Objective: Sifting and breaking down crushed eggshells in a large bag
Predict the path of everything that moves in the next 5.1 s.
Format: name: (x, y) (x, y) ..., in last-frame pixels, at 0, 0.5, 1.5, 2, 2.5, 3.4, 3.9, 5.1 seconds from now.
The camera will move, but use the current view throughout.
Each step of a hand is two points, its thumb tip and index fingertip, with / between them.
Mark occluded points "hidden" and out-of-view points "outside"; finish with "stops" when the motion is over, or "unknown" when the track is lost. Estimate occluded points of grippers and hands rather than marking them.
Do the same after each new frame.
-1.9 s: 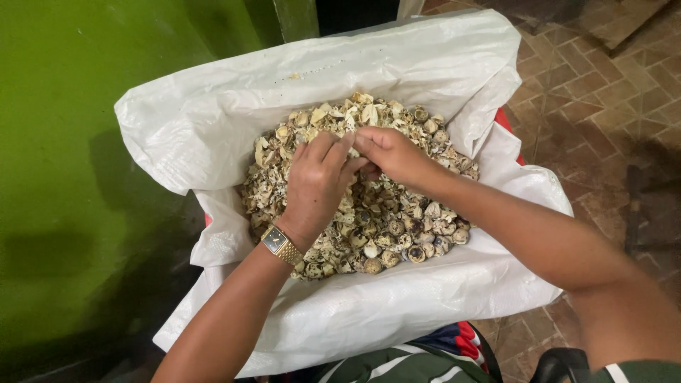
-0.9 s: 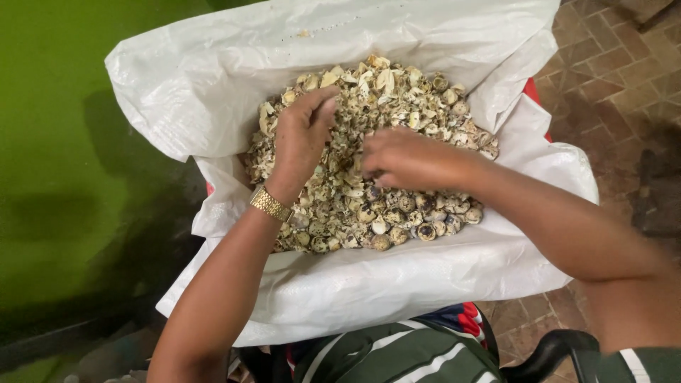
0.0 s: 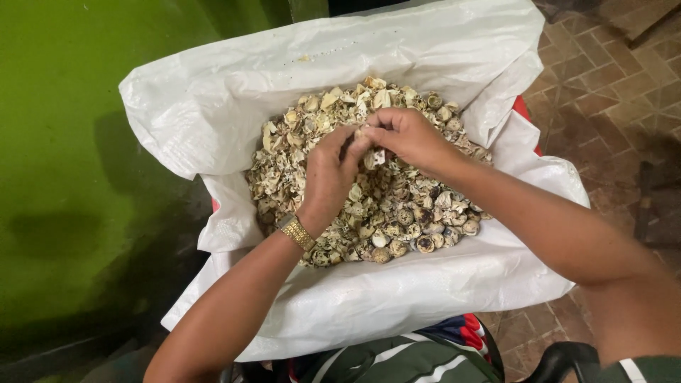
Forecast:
speckled eggshell pieces: (368, 143) (362, 140) (354, 136) (359, 132) (359, 136) (363, 141) (356, 135) (372, 130)
left hand: (368, 139)/(367, 134) (355, 136)/(360, 133) (355, 121)/(377, 144) (350, 126)/(365, 140) (357, 126)/(374, 147) (353, 128)/(374, 146) (350, 118)/(363, 150) (351, 114)/(380, 139)
right hand: (367, 133)/(362, 134) (367, 129)/(366, 132) (355, 140)/(352, 134) (357, 137)/(350, 122) (355, 140)/(349, 117) (360, 134)/(355, 133) (356, 138)/(352, 132) (358, 133)/(365, 126)

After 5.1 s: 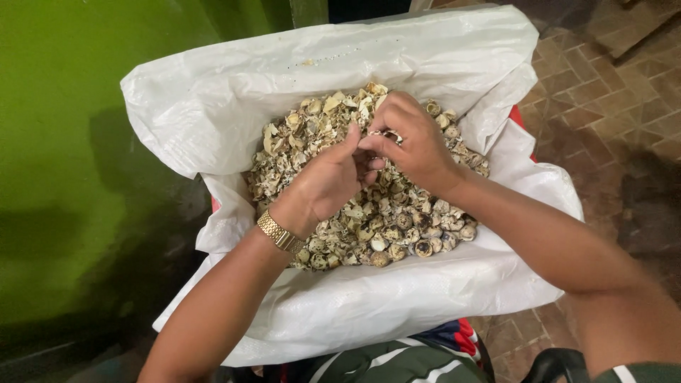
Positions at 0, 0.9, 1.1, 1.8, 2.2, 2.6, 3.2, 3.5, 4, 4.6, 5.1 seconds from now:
speckled eggshell pieces: (375, 136) (374, 134) (370, 139) (371, 124) (367, 131) (393, 109) (411, 104) (410, 101) hidden hidden hidden
left hand: (356, 119)/(382, 145) (370, 129)/(373, 151) (390, 143)/(379, 154) (366, 121)/(381, 153) (366, 133)/(361, 158) (337, 110)/(339, 138) (338, 126)/(331, 135) (333, 114)/(328, 138) (330, 112)/(319, 142) (352, 179)/(360, 148) (331, 145)/(334, 147)
right hand: (362, 138)/(368, 132) (375, 124)/(382, 146) (371, 127)/(373, 151) (374, 124)/(376, 137) (370, 134)/(378, 148) (390, 107)/(410, 129) (403, 108)/(413, 106) (408, 100)/(407, 102) (409, 100)/(440, 117) (401, 162)/(395, 156) (402, 131)/(417, 136)

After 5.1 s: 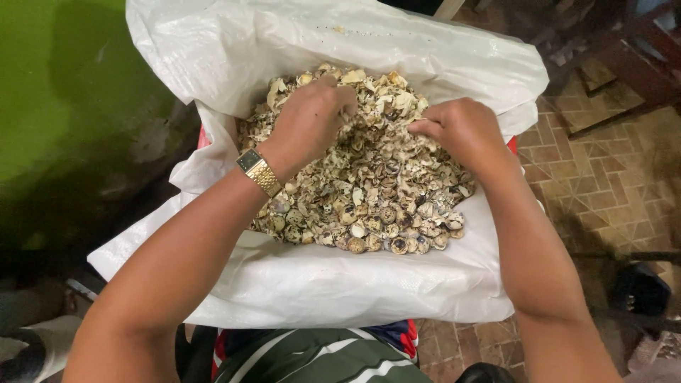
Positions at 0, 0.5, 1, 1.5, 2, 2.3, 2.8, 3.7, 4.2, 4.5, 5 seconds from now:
pale eggshell clump: hidden hidden (415, 134) (388, 137) (376, 127) (383, 117) (383, 124) (392, 127) (388, 136) hidden hidden
left hand: (338, 119)/(342, 122) (351, 121)/(353, 121) (334, 131)/(342, 127) (380, 146)/(383, 126) (369, 123)/(368, 138) (376, 130)/(379, 140) (382, 111)/(389, 145) (398, 139)/(388, 129) (382, 136)/(368, 133) (340, 139)/(340, 142) (340, 137)/(347, 136)
right hand: (411, 127)/(422, 137) (387, 177)/(385, 163) (414, 122)/(411, 135) (385, 133)/(386, 123) (377, 129)/(379, 124) (389, 121)/(385, 120) (387, 127)/(386, 133) (388, 123)/(390, 149) (390, 126)/(379, 157) (388, 214)/(387, 209) (392, 192)/(389, 179)

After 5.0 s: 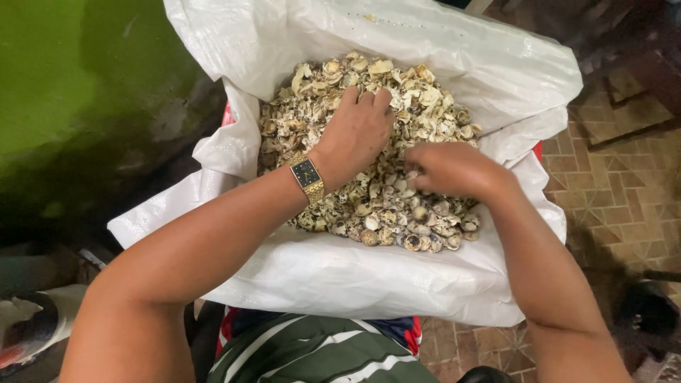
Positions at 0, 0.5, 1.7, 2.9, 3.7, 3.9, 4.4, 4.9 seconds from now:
speckled eggshell pieces: hidden hidden (406, 144) (412, 134) (406, 129) (405, 129) (400, 116) (405, 119)
left hand: (363, 124)/(371, 124) (372, 122)/(377, 124) (379, 131)/(386, 131) (417, 146)/(402, 119) (408, 132)/(390, 126) (406, 132)/(391, 129) (401, 125)/(391, 139) (403, 115)/(405, 128)
right hand: (412, 183)/(409, 171) (408, 184)/(407, 165) (408, 184)/(410, 167) (412, 122)/(404, 132) (411, 112)/(406, 138) (409, 112)/(406, 138) (398, 127)/(397, 105) (411, 118)/(408, 112)

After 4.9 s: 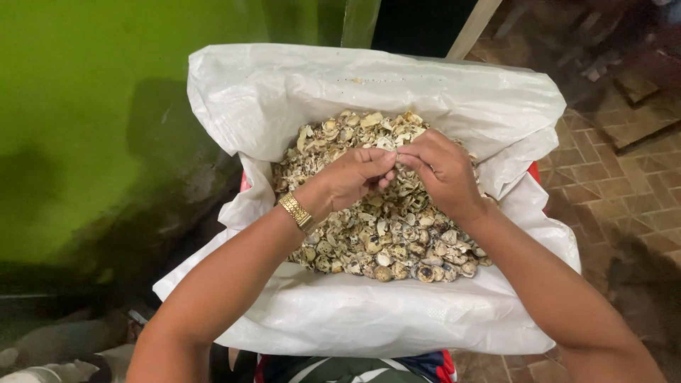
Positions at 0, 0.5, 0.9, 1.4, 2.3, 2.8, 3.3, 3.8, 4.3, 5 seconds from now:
speckled eggshell pieces: (395, 159) (404, 159) (400, 156) (408, 157) (402, 155) (399, 148) (399, 153) (397, 154) (398, 152) (425, 146)
left hand: (393, 156)/(398, 166) (404, 165)/(410, 177) (403, 157)/(405, 172) (406, 151)/(417, 170) (412, 171)/(403, 154) (398, 159)/(394, 171) (398, 151)/(405, 161) (395, 148)/(404, 170) (399, 146)/(403, 157) (370, 164)/(373, 169)
right hand: (399, 157)/(396, 153) (408, 158)/(406, 161) (399, 162)/(391, 144) (411, 154)/(403, 156) (407, 153)/(406, 173) (409, 154)/(402, 148) (405, 151)/(399, 146) (405, 152)/(398, 150) (391, 165)/(390, 131) (421, 151)/(441, 175)

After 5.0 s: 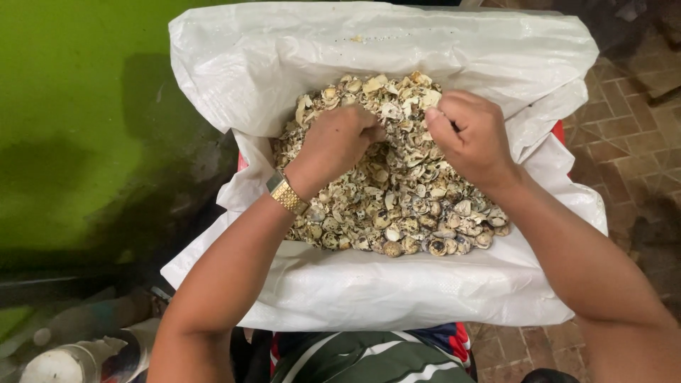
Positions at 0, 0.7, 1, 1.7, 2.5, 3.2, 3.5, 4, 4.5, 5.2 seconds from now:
speckled eggshell pieces: (432, 110) (424, 123) (425, 126) (417, 129) hidden hidden hidden hidden hidden hidden
speckled eggshell clump: hidden hidden hidden hidden hidden (390, 160) (398, 138) (407, 142) hidden hidden
left hand: (373, 134)/(377, 138) (375, 170)/(367, 168) (375, 170)/(367, 166) (345, 133)/(354, 132) (364, 118)/(352, 114) (363, 135)/(359, 126) (387, 145)/(382, 140) (397, 164)/(393, 155) (389, 167)/(375, 175) (381, 237)/(390, 212)
right hand: (428, 115)/(451, 140) (417, 124)/(422, 130) (416, 130)/(440, 144) (419, 135)/(422, 142) (370, 204)/(352, 197) (396, 167)/(396, 167) (401, 151)/(418, 162) (414, 150)/(405, 153) (416, 210)/(418, 174) (421, 215)/(399, 192)

